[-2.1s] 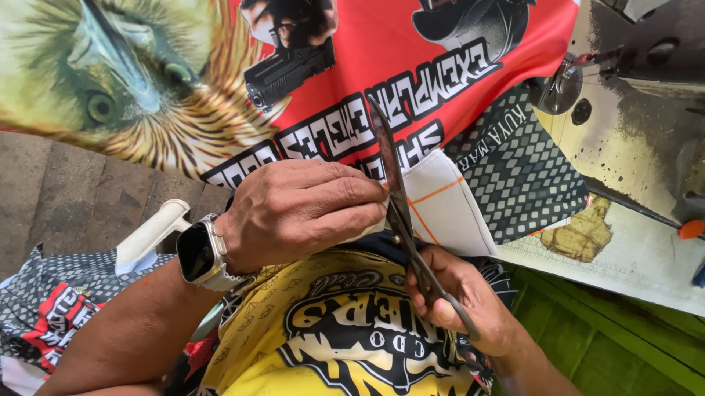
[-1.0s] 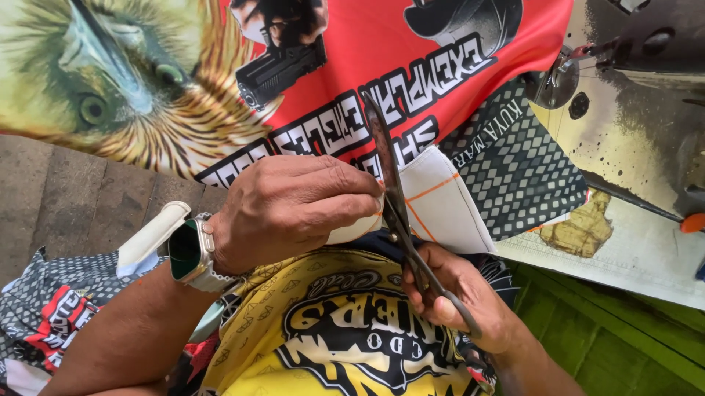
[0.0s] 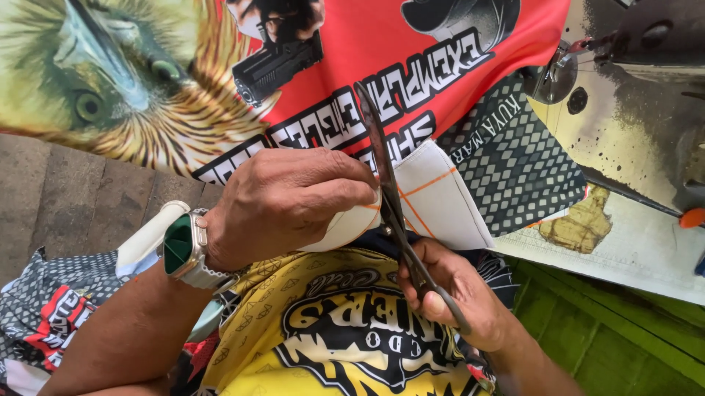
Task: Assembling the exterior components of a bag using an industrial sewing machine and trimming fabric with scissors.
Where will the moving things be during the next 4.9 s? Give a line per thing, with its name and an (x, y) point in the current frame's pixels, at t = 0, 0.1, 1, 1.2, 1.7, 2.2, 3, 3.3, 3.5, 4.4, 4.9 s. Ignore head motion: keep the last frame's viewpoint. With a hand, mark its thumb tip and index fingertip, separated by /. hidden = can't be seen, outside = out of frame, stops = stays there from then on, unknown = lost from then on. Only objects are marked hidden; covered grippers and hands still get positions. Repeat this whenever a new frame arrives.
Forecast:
large black tailor's scissors: (397, 223) (398, 223) (395, 222) (398, 224) (392, 221) (398, 222) (670, 246) (691, 193) (690, 185) outside outside
red and black printed fabric panel with white placket: (344, 105) (345, 104) (342, 104) (344, 103) (342, 103) (344, 103) (322, 73) (316, 64) (311, 74) (331, 17) outside
small white fabric scrap with orange stitching: hidden hidden hidden hidden hidden hidden (516, 200) (516, 200) (516, 200) (484, 199) (506, 210)
right hand: (423, 298)/(403, 279) (426, 298)/(404, 279) (422, 296)/(400, 276) (424, 298)/(399, 278) (410, 297)/(396, 277) (421, 295)/(398, 277) (652, 304)/(638, 286) (638, 231)/(652, 232) (629, 212)/(664, 213) (545, 204)/(540, 202) (550, 203)/(560, 204)

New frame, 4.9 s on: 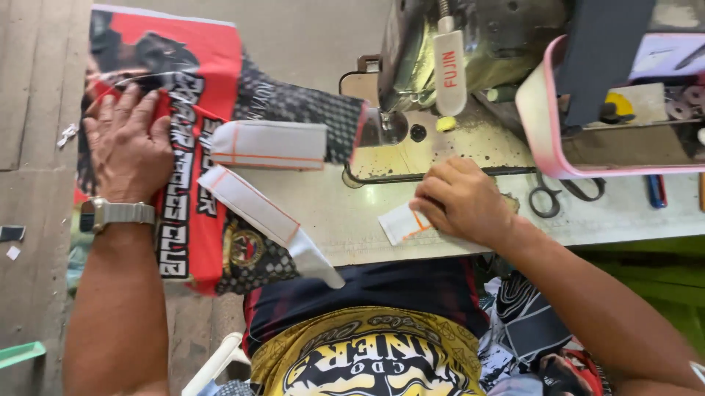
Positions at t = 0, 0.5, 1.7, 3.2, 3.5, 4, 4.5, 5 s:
red and black printed fabric panel with white placket: (198, 152) (191, 145) (196, 149) (195, 153) (206, 162) (222, 179) (205, 182) (213, 177)
small white fabric scrap with orange stitching: (408, 222) (404, 192) hidden hidden (448, 124) stops
left hand: (169, 118)/(158, 92) (155, 120)/(140, 96) (159, 117)/(146, 92) (193, 129)/(188, 103) (216, 128)/(209, 97) (240, 164)/(233, 125) (213, 181)/(201, 140) (226, 200)/(234, 162)
right hand: (407, 204)/(424, 202) (407, 210)/(408, 171) (385, 136)/(406, 114) (409, 121)/(450, 99) (299, 325)/(263, 280) (324, 253)/(329, 231) (281, 179)/(271, 154) (280, 172)/(270, 135)

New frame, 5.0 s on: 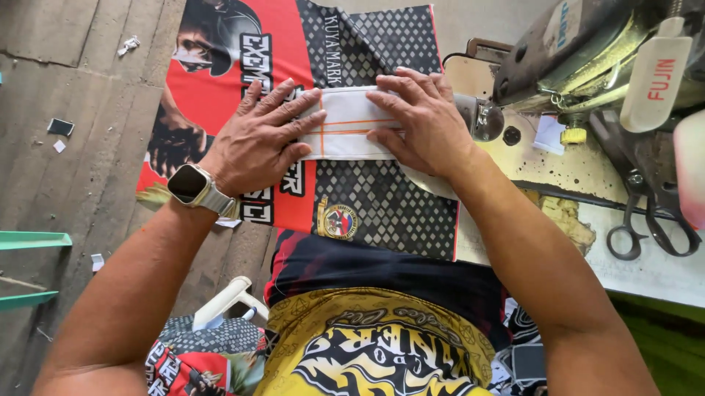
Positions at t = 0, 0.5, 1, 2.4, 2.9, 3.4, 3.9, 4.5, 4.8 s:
red and black printed fabric panel with white placket: (303, 123) (302, 139) (300, 139) (306, 142) (309, 144) (309, 143) (311, 136) (317, 132) (319, 131)
left hand: (312, 150)/(326, 113) (314, 125)/(323, 120) (325, 121)/(335, 83) (313, 130)/(326, 123) (311, 126)/(323, 124) (329, 124)/(334, 121) (369, 125)/(380, 116) (376, 128)/(377, 124) (376, 130)/(378, 124)
right hand: (369, 135)/(369, 95) (363, 133)/(369, 79) (363, 135)/(373, 71) (406, 112)/(378, 116) (404, 107)/(386, 113) (420, 117)/(393, 121) (416, 140)/(404, 138) (418, 137)/(403, 133) (419, 139)/(402, 132)

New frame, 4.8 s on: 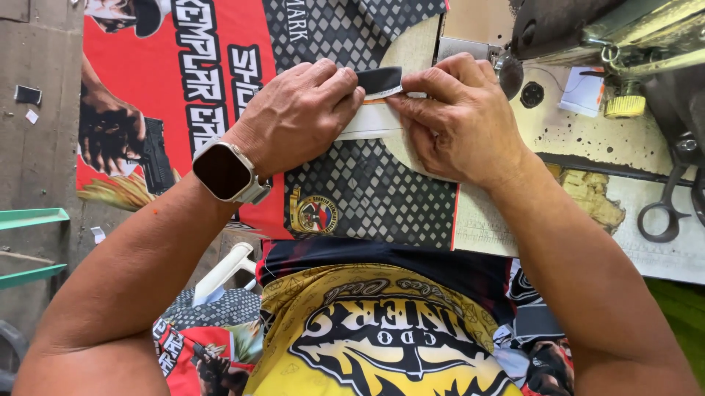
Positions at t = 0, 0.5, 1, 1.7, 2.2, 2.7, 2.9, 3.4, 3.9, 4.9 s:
red and black printed fabric panel with white placket: (275, 105) (274, 104) (273, 109) (268, 120) (260, 115) (260, 114) (255, 110) (257, 101) (274, 116) (278, 134)
left hand: (351, 97)/(353, 90) (347, 96)/(355, 88) (344, 96)/(355, 90) (350, 103)/(360, 94) (243, 99)/(263, 94) (259, 112)/(266, 96) (352, 143)/(350, 67) (282, 147)/(277, 84) (291, 153)/(303, 136) (292, 142)/(277, 145)
right hand: (406, 108)/(383, 99) (422, 101)/(398, 76) (410, 101)/(384, 81) (358, 146)/(359, 69) (361, 148)/(362, 83) (361, 148)/(361, 84) (360, 151)/(361, 83) (357, 165)/(361, 101) (358, 233)/(382, 169) (340, 175)/(347, 133)

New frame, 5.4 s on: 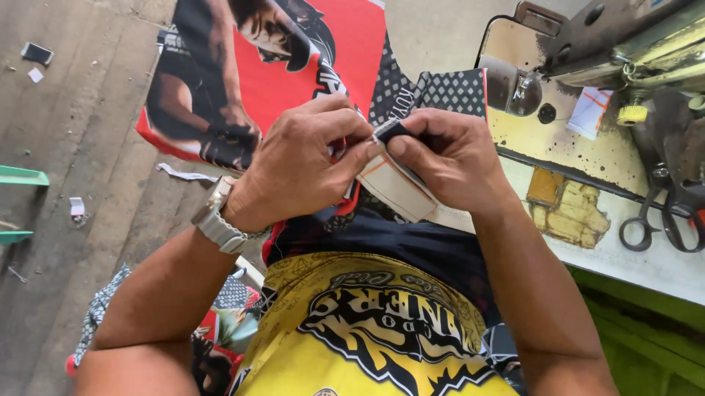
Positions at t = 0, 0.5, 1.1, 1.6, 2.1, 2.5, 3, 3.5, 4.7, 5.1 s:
red and black printed fabric panel with white placket: (325, 99) (311, 118) (314, 148) (360, 169) (379, 179) (393, 178) (391, 186) (399, 187) (427, 194) (417, 160)
left hand: (381, 147)/(364, 151) (415, 173)/(399, 165) (404, 147)/(401, 153) (407, 181)/(402, 177) (417, 209)/(409, 205) (431, 227)/(430, 217) (424, 226)/(413, 205) (442, 219)/(448, 187) (387, 191)/(399, 175) (381, 197)/(399, 191)
right hand: (391, 145)/(387, 145) (409, 147)/(418, 149) (414, 157)/(411, 148) (420, 170)/(416, 172) (426, 196)/(415, 200) (424, 225)/(423, 216) (424, 223)/(417, 194) (441, 211)/(451, 204) (482, 164)/(484, 153) (496, 80)/(510, 62)

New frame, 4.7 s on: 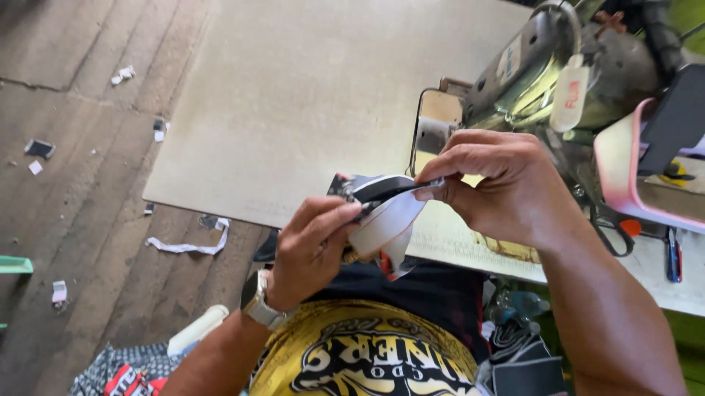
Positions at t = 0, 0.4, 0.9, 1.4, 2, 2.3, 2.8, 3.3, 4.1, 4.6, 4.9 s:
red and black printed fabric panel with white placket: (380, 220) (374, 198) (340, 188) (330, 192) (343, 202) (343, 221) (349, 208) (305, 183) (304, 189) (398, 191) (385, 214)
left hand: (351, 224)/(358, 209) (351, 234)/(365, 226) (305, 142)/(296, 142) (292, 121)/(261, 135) (316, 153)/(297, 85) (375, 154)/(339, 157) (338, 134)/(336, 144) (287, 108)/(299, 114) (286, 114)/(303, 119) (286, 108)/(312, 103) (317, 125)/(327, 124)
right hand: (413, 191)/(412, 182) (418, 134)/(425, 121) (405, 135)/(414, 124) (396, 152)/(411, 132) (380, 157)/(385, 144) (374, 159)/(382, 146) (367, 153)/(376, 142) unknown

